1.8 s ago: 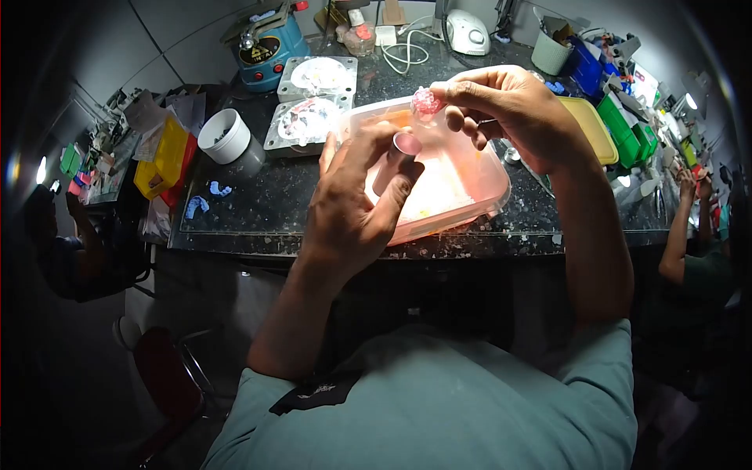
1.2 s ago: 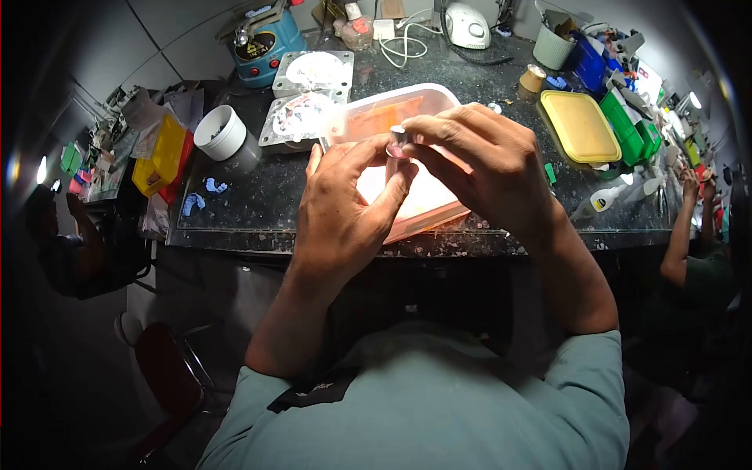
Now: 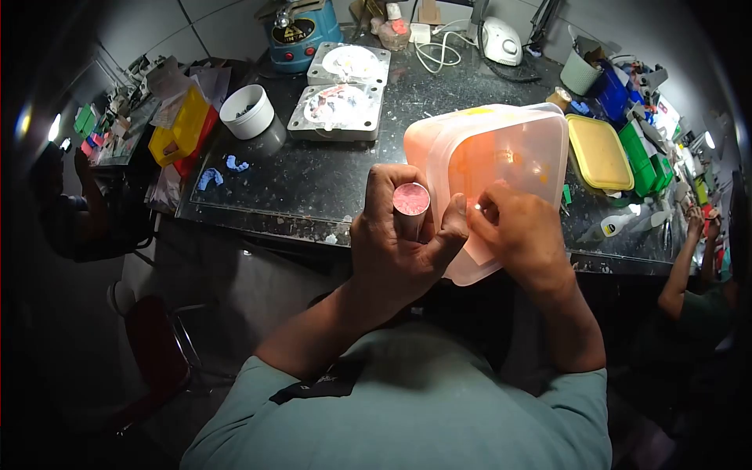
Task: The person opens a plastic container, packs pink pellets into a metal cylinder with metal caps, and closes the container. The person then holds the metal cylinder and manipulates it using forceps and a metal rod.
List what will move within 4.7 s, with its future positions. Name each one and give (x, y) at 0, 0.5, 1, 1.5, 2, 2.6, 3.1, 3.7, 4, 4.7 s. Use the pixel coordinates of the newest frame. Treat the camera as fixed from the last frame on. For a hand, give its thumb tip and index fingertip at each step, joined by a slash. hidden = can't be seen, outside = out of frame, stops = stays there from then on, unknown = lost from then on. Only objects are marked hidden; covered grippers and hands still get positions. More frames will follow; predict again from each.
translucent plastic container: (488, 182) (451, 180) (462, 171) (462, 171) (462, 171) (462, 171) (444, 164) (461, 164) (436, 165) (438, 171)
metal cylinder tube: (410, 209) (356, 184) (386, 137) (444, 164) (443, 161) (436, 179) (448, 190) (501, 272) (462, 226) (442, 179)
small metal cap: (479, 208) (437, 206) (455, 151) (456, 134) (496, 113) (467, 155) (467, 166) (467, 178) (467, 184) (469, 140)
left hand: (462, 203)/(420, 187) (404, 172)/(374, 177) (400, 155)/(397, 110) (456, 176)/(451, 150) (446, 183)/(448, 142) (452, 190)/(454, 158) (458, 199)/(460, 157) (502, 262)/(518, 243) (473, 232)/(467, 190) (453, 200)/(445, 155)
right hand: (477, 207)/(489, 210) (441, 197)/(449, 212) (464, 135)/(463, 157) (471, 131)/(469, 132) (503, 134)/(514, 111) (466, 176)/(459, 142) (468, 184)/(467, 164) (460, 239)/(459, 232) (478, 177)/(473, 180) (491, 131)/(473, 131)

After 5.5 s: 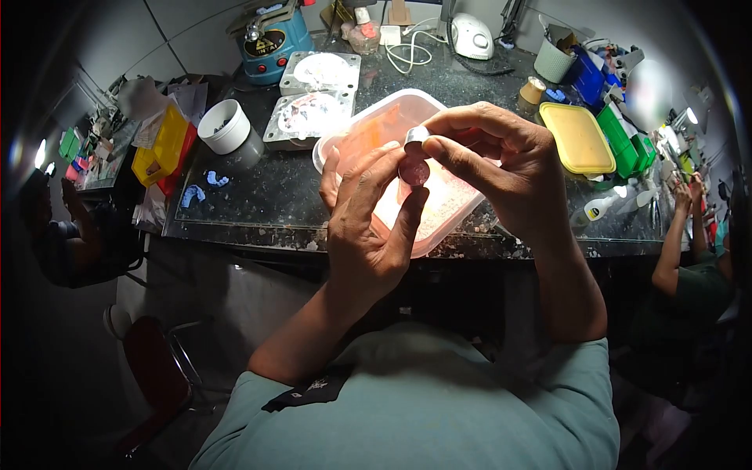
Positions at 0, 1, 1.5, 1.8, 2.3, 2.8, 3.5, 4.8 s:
metal cylinder tube: (412, 176) (411, 177) (410, 182) (414, 176) hidden hidden (372, 136) (385, 162)
small metal cap: (416, 140) (422, 156) hidden hidden hidden hidden (447, 120) (396, 137)
left hand: (423, 198)/(406, 158) (421, 199)/(411, 156) (421, 199)/(420, 154) (424, 191)/(423, 154) (385, 162)/(403, 135) (380, 161)/(404, 137) (381, 156)/(370, 119) (404, 171)/(385, 130)
right hand: (435, 152)/(429, 129) (436, 177)/(436, 151) (443, 159)/(434, 149) (448, 149)/(442, 134) (443, 155)/(442, 139) (450, 144)/(446, 125) (457, 127)/(450, 115) (405, 162)/(409, 138)

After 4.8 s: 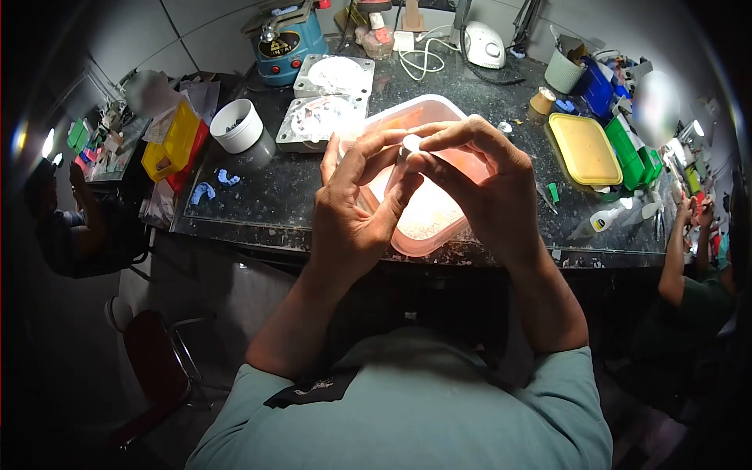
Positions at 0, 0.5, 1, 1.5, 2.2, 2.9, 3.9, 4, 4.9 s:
metal cylinder tube: (399, 168) (385, 160) (384, 162) (387, 158) (391, 161) (395, 161) (394, 170) (398, 169) (414, 184)
small metal cap: (411, 145) (415, 144) (418, 144) (420, 143) (394, 123) (417, 139) (404, 151) (412, 147) (425, 187)
left hand: (417, 178)/(400, 137) (396, 173)/(378, 137) (396, 178)/(375, 141) (397, 175)/(382, 144) (402, 177)/(387, 143) (403, 178)/(392, 144) (408, 179)/(399, 149) (407, 179)/(401, 148) (434, 191)/(428, 144)
right hand: (419, 169)/(424, 146) (418, 192)/(417, 182) (417, 227)/(418, 221) (424, 138)/(426, 143) (408, 128)/(406, 120) (436, 161)/(434, 132) (419, 167)/(429, 153) (421, 166)/(436, 151) (434, 177)/(382, 142)

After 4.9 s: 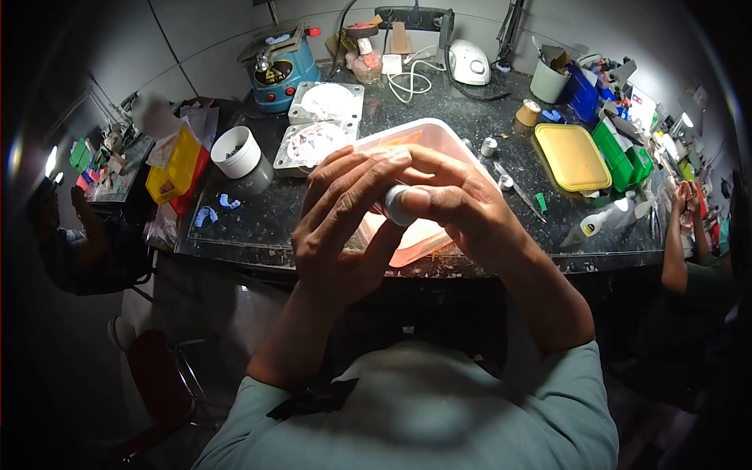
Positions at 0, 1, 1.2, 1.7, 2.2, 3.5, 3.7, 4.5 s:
metal cylinder tube: (391, 203) (376, 320) (378, 321) (373, 327) (370, 318) (371, 327) (370, 323) (369, 321)
small metal cap: (402, 206) (387, 312) (387, 317) hidden hidden (385, 321) (385, 317) (385, 313)
left hand: (412, 208)/(401, 167) (391, 321)/(395, 302) (397, 316)/(398, 298) (391, 322)/(394, 300) (383, 318)/(389, 291) (388, 329)/(392, 305) (385, 326)/(387, 304) (388, 329)/(387, 299)
right hand: (406, 196)/(364, 167) (371, 314)/(359, 319) (385, 307)/(365, 320) (382, 321)/(363, 316) (383, 308)/(370, 306) (381, 322)/(362, 306) (381, 314)/(367, 310) (382, 317)/(369, 314)

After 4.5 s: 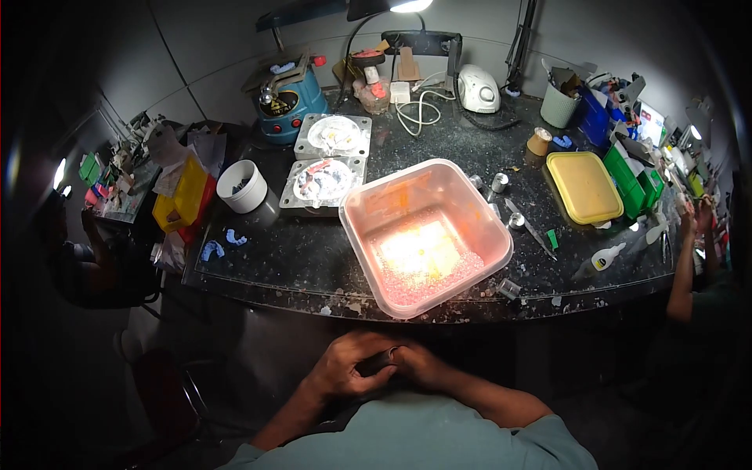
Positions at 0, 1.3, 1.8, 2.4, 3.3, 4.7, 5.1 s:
metal cylinder tube: (376, 362) (356, 368) (300, 258) (301, 261) (302, 264) hidden hidden
small metal cap: (391, 355) (357, 355) (290, 254) hidden hidden hidden hidden
left hand: (394, 372)/(394, 344) (378, 357)/(365, 340) (297, 258)/(302, 263) (310, 256)/(314, 272) (307, 258)/(309, 276) (304, 245)/(310, 259) (302, 247)/(309, 265)
right hand: (389, 357)/(376, 353) (396, 390)/(376, 346) (512, 291)/(524, 255) (512, 221)/(511, 207) (482, 228)/(476, 200) (574, 199)/(579, 187) (566, 192)/(575, 181)

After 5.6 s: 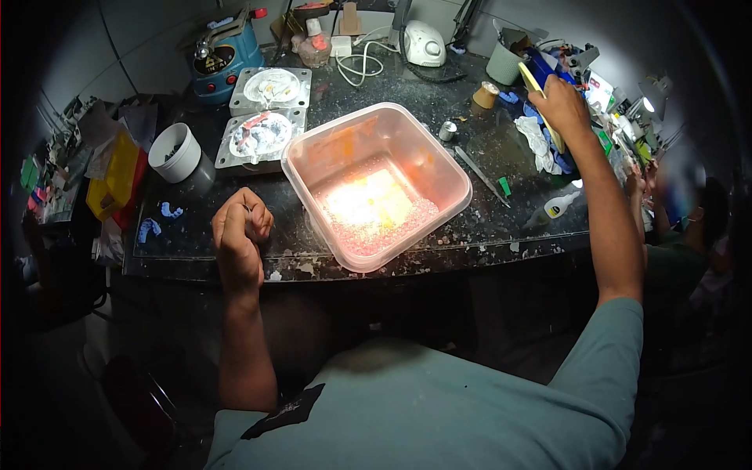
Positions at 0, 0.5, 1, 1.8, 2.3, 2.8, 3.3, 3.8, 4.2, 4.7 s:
translucent plastic container: (375, 186) (375, 186) (371, 185) (377, 188) (383, 187) (385, 180) (387, 172) (389, 169) (388, 180) (224, 223)
yellow lid with red sticker: (542, 106) (568, 55) (408, 177) (377, 176) (380, 174) (370, 180) (378, 158) (375, 163) (368, 175) (131, 283)
metal cylinder tube: hidden hidden hidden (289, 222) (284, 212) (286, 223) (288, 215) (289, 208) (290, 203) hidden
left hand: (246, 205)/(254, 225) (247, 195)/(262, 220) (296, 190)/(303, 218) (310, 185)/(327, 192) (309, 180)/(330, 183) (315, 206)/(328, 204) (304, 118)/(320, 139) (300, 113)/(325, 148) (330, 186)/(330, 200) (118, 322)/(127, 291)
right hand: (532, 92)/(549, 90) (604, 35)/(594, 41) (488, 110)/(462, 120) (430, 131)/(428, 144) (440, 133)/(418, 158) (443, 135)/(426, 158) (408, 97)/(400, 123) (417, 92)/(406, 125) (453, 164)/(438, 184) (463, 254)/(366, 265)

